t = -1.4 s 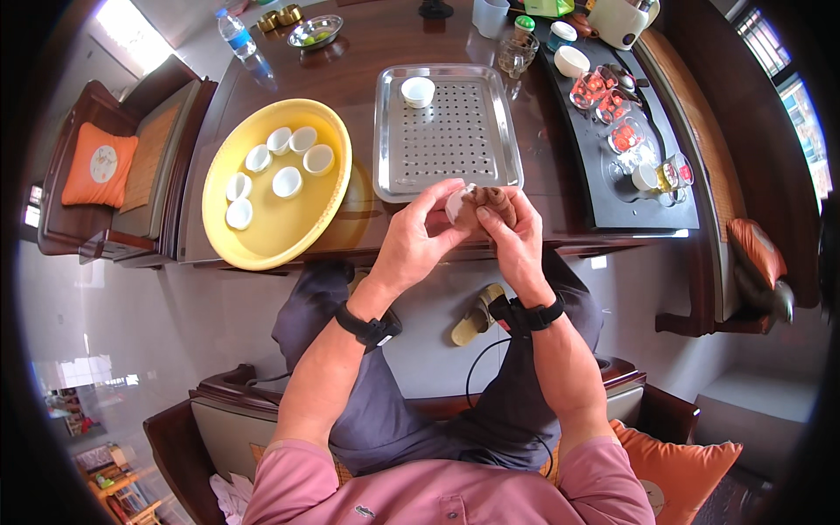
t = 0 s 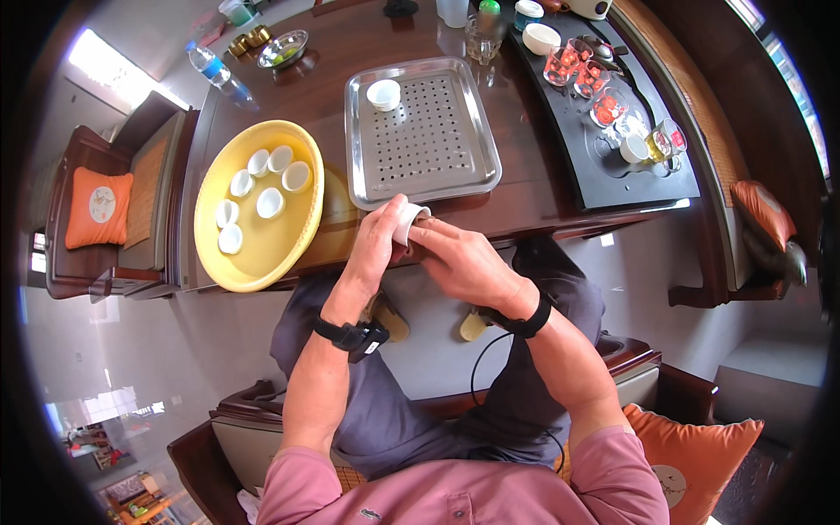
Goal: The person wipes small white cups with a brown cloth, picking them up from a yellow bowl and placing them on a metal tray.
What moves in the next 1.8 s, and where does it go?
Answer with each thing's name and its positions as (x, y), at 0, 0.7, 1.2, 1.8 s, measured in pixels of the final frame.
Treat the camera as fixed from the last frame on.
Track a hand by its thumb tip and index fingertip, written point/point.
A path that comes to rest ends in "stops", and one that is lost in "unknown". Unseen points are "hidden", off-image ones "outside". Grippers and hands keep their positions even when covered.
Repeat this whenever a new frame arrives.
small white cup: (411, 222) (424, 217) (425, 206) (422, 202)
brown cloth: (421, 234) (462, 193) (458, 213) (460, 223)
left hand: (393, 195)/(419, 216) (401, 195)/(429, 201) (427, 209)/(427, 191) (426, 212)/(418, 183)
right hand: (429, 260)/(412, 238) (452, 207)/(453, 189) (457, 209)/(453, 189) (443, 222)/(444, 209)

